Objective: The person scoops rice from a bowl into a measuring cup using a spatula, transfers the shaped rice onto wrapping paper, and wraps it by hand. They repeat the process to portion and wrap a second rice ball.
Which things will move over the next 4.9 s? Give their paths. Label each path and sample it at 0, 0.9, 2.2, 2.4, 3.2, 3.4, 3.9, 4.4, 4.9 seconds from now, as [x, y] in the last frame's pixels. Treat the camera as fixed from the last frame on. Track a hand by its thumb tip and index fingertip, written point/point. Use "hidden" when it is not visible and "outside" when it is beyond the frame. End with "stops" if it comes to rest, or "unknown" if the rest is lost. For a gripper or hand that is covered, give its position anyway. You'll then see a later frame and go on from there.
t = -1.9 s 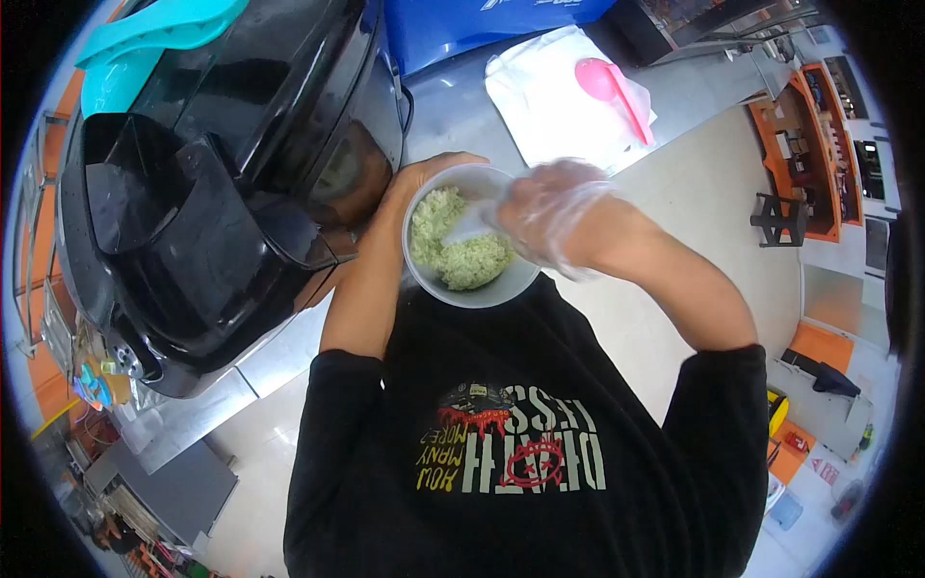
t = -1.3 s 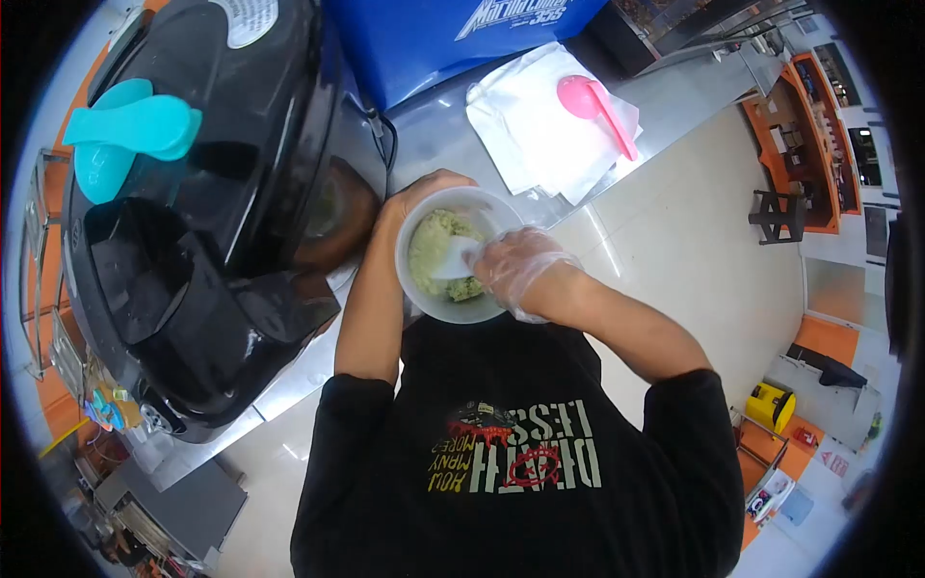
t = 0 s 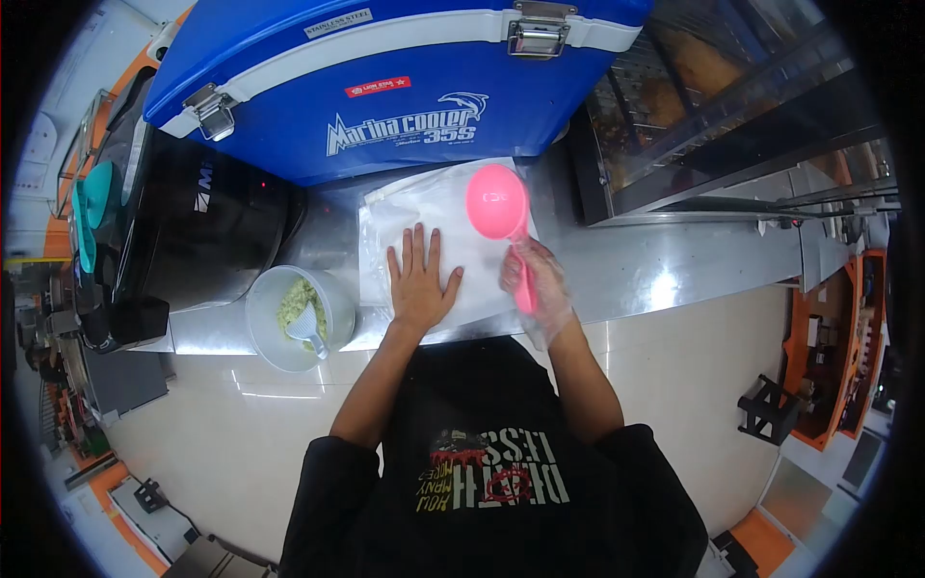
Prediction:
white rice spatula: [308, 329] [308, 329] [293, 330] [266, 299] [291, 323] [288, 322] [288, 308] [262, 315] [267, 322]
pink measuring scoop: [503, 220] [482, 226] [90, 219] stops
teal measuring scoop: [92, 207] [92, 207] [232, 378] [246, 346] [264, 324] [264, 324] [232, 338] [261, 335] [256, 347]
left hand: [458, 270]/[435, 231] [426, 294]/[423, 286] [238, 395]/[245, 394] [243, 365]/[256, 366] [261, 345]/[269, 346] [260, 346]/[269, 346] [217, 365]/[236, 365] [245, 361]/[251, 369] [248, 371]/[246, 387]
right hand: [521, 239]/[514, 247] [498, 247]/[487, 267] [297, 336]/[300, 318] [280, 326]/[282, 315] [291, 328]/[299, 326] [288, 326]/[299, 324] [276, 303]/[303, 303] [290, 370]/[273, 329] [275, 344]/[297, 329]

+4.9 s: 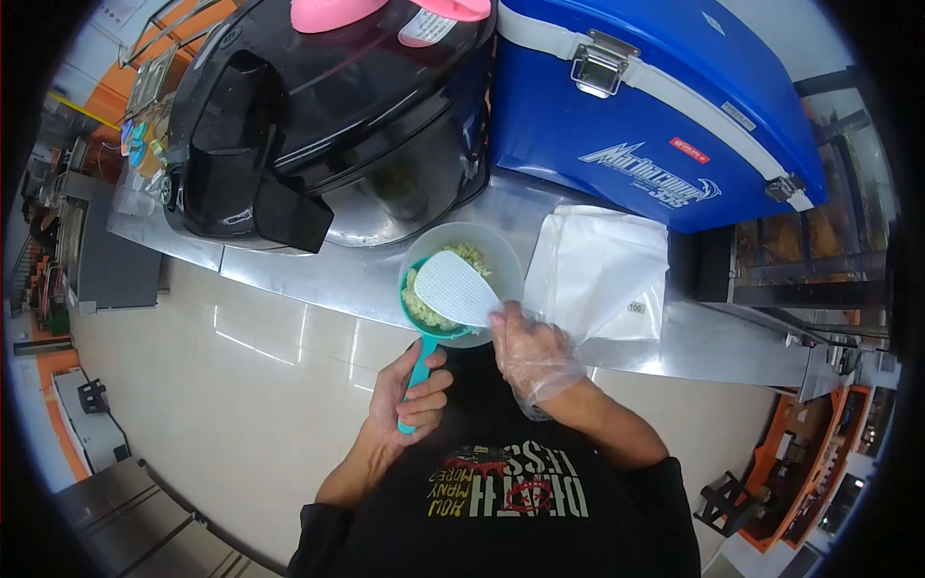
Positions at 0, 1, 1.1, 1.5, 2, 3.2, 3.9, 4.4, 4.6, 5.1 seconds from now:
white rice spatula: [462, 292] [463, 308] [462, 309] [484, 295] [474, 263] [496, 227] [472, 258] [472, 259] [452, 277] [462, 260]
teal measuring scoop: [431, 315] [415, 281] [416, 281] [398, 288] [435, 297] [459, 305] [446, 293] [444, 298] [441, 301] [430, 296]
green rice ball: [428, 301] [418, 265] [419, 266] [399, 273] [440, 279] [467, 287] [449, 281] [447, 285] [449, 304] [431, 283]
left hand: [418, 342]/[426, 363] [397, 311]/[401, 332] [397, 312]/[402, 332] [382, 320]/[388, 342] [406, 326]/[416, 351] [428, 328]/[429, 355] [424, 319]/[425, 344] [418, 321]/[424, 347] [417, 323]/[420, 351] [407, 319]/[411, 347]
right hand: [493, 323]/[509, 314] [482, 306]/[487, 305] [479, 310]/[486, 309] [509, 280]/[516, 282] [506, 341]/[510, 286] [537, 259]/[519, 236] [513, 308]/[508, 264] [512, 316]/[496, 270] [503, 326]/[483, 277] [502, 324]/[494, 266]

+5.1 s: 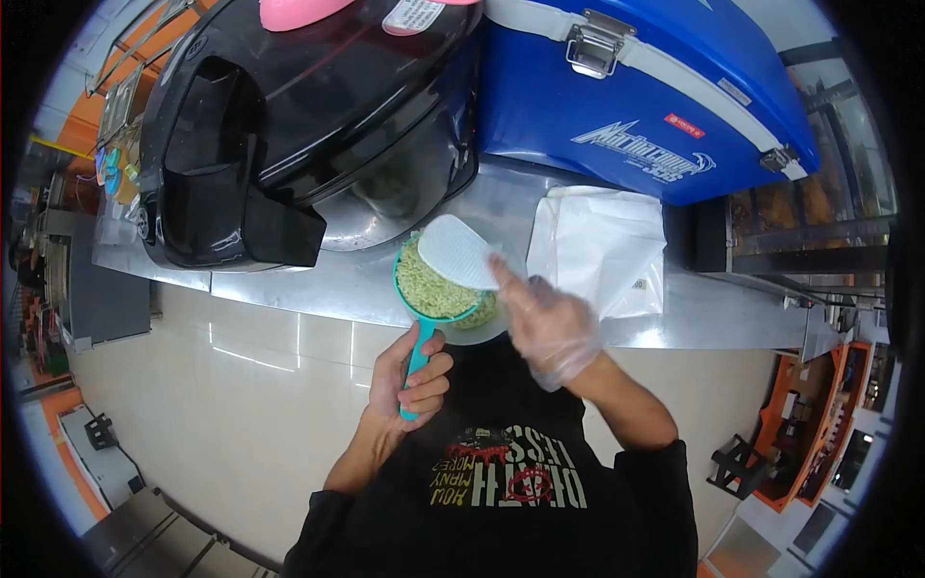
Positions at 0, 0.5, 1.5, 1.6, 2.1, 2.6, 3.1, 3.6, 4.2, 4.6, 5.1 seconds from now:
white rice spatula: [462, 254] [458, 236] [504, 239] [474, 272] [473, 308] stops
teal measuring scoop: [435, 296] [445, 305] [406, 292] [375, 296] [605, 319] [661, 285] [678, 259] [603, 258] [604, 258] stops
green rice ball: [435, 283] [450, 292] [407, 277] [378, 281] [625, 308] [678, 278] [694, 252] hidden hidden hidden hidden
left hand: [414, 323]/[422, 352] [412, 331]/[417, 359] [388, 328]/[389, 353] [367, 330]/[374, 356] [602, 357]/[599, 382] [617, 293]/[605, 263] [653, 330]/[655, 300] [635, 323]/[635, 307] [602, 246]/[593, 220] [592, 252]/[592, 221] [632, 351]/[639, 322]
right hand: [512, 317]/[499, 259] [523, 283]/[509, 248] [540, 298]/[529, 263] [521, 309]/[515, 277] [664, 303]/[597, 287] [705, 283]/[677, 275] [724, 255]/[702, 242] [618, 279]/[626, 240] [621, 285]/[628, 244] [631, 272]/[640, 242] [620, 272]/[633, 245]

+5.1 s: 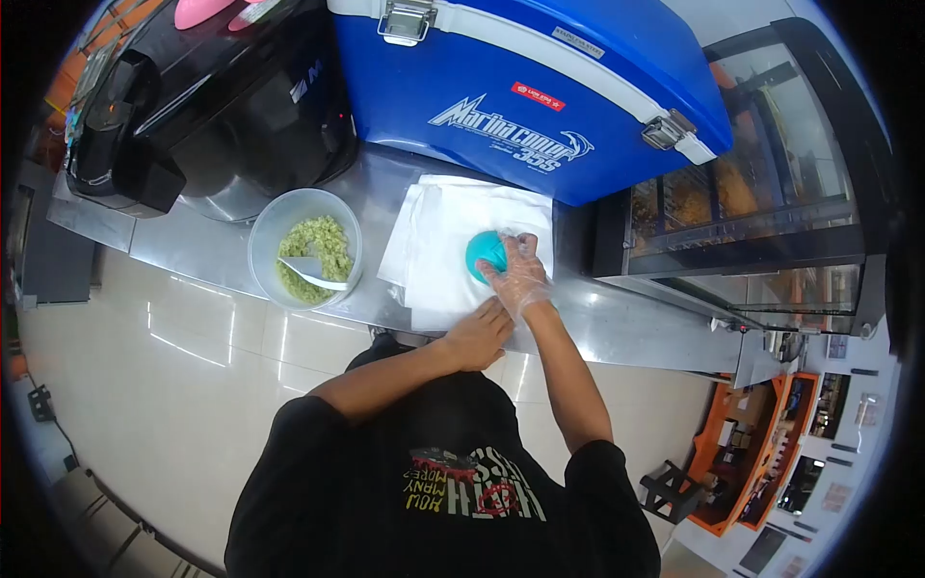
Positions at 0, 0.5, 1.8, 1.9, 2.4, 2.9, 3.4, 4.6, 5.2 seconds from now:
teal measuring scoop: [487, 257] [484, 256] [314, 247] stops
left hand: [501, 351]/[512, 321] [503, 353]/[516, 320] [500, 322]/[497, 318] [500, 328]/[498, 321] [501, 333]/[503, 321] [477, 306]/[478, 298] [439, 243]/[430, 256] [527, 296]/[511, 256] [504, 217]/[514, 207]
right hand: [483, 263]/[506, 238] [480, 258]/[508, 242] [525, 326]/[526, 305] [529, 331]/[528, 311] [539, 325]/[536, 314] [554, 303]/[546, 299] [546, 257]/[544, 255] [525, 219]/[523, 202] [527, 220]/[525, 208]

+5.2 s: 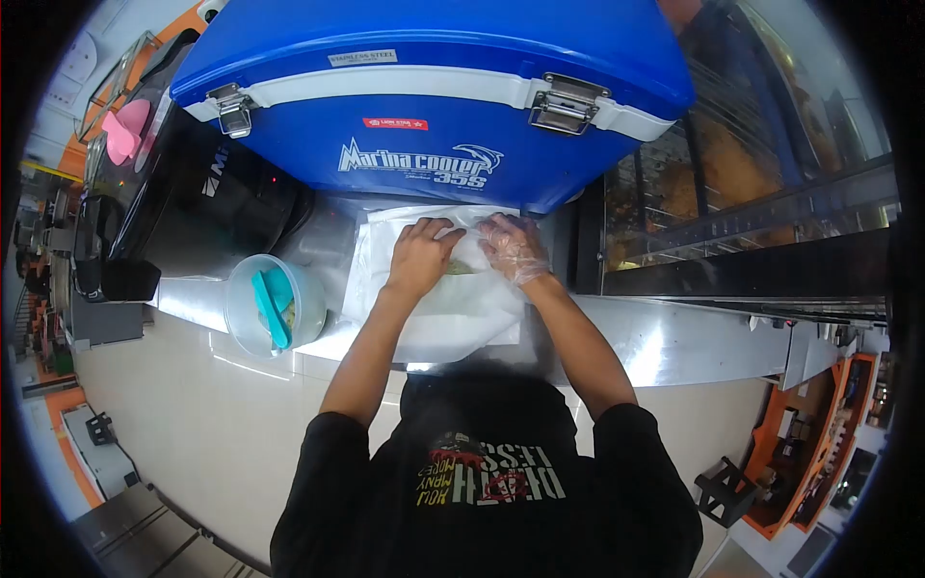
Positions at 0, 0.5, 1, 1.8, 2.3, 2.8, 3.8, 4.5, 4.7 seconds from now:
white wrapping paper sheet: [457, 286] [457, 287] [456, 285] [447, 288] [440, 297] [440, 298] [458, 303] [452, 297] [453, 298]
left hand: [450, 245]/[460, 232] [457, 240]/[464, 229] [456, 239]/[460, 227] [421, 252]/[423, 248] [484, 329]/[463, 290] [489, 330]/[461, 293] [447, 318]/[445, 288] [444, 320]/[442, 287] [441, 320]/[436, 284]
right hand: [484, 241]/[480, 228] [487, 244]/[481, 226] [485, 245]/[483, 226] [484, 256]/[478, 250] [469, 273]/[462, 267] [469, 292]/[465, 285] [498, 303]/[490, 290] [453, 319]/[473, 282] [463, 320]/[482, 285]

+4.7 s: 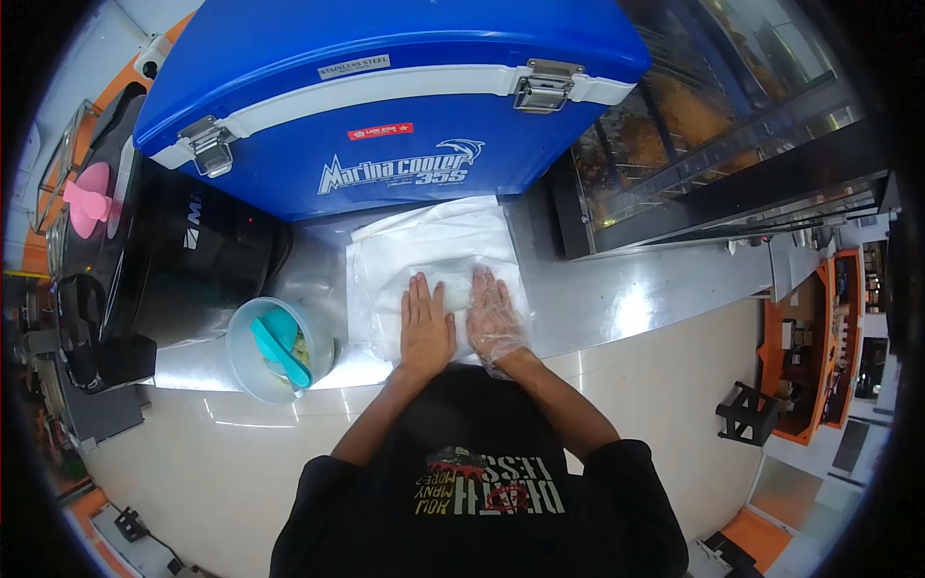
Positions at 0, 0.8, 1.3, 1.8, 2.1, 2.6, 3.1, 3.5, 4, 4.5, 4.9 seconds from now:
white wrapping paper sheet: [454, 293] [452, 285] [451, 281] [450, 280] [453, 283] [453, 282] [445, 272] [442, 268] [482, 277] [597, 298] [612, 291]
green rice ball: hidden [452, 285] [450, 282] [449, 281] [452, 283] [452, 282] [444, 272] [442, 268] [481, 276] [596, 297] [612, 291]
left hand: [449, 317]/[436, 284] [422, 309]/[423, 292] [421, 289]/[421, 277] [421, 286]/[417, 271] [422, 292]/[422, 290] [448, 308]/[428, 290] [440, 301]/[428, 295] [431, 301]/[428, 297] [463, 297]/[459, 275] [552, 330]/[550, 303] [483, 298]/[459, 265]
right hand: [469, 312]/[479, 274] [487, 301]/[481, 286] [482, 282]/[478, 270] [488, 268]/[484, 258] [483, 294]/[480, 284] [481, 300]/[479, 281] [465, 272]/[461, 259] [429, 269]/[456, 254] [505, 274]/[495, 264] [606, 297]/[606, 294] [626, 289]/[638, 287]

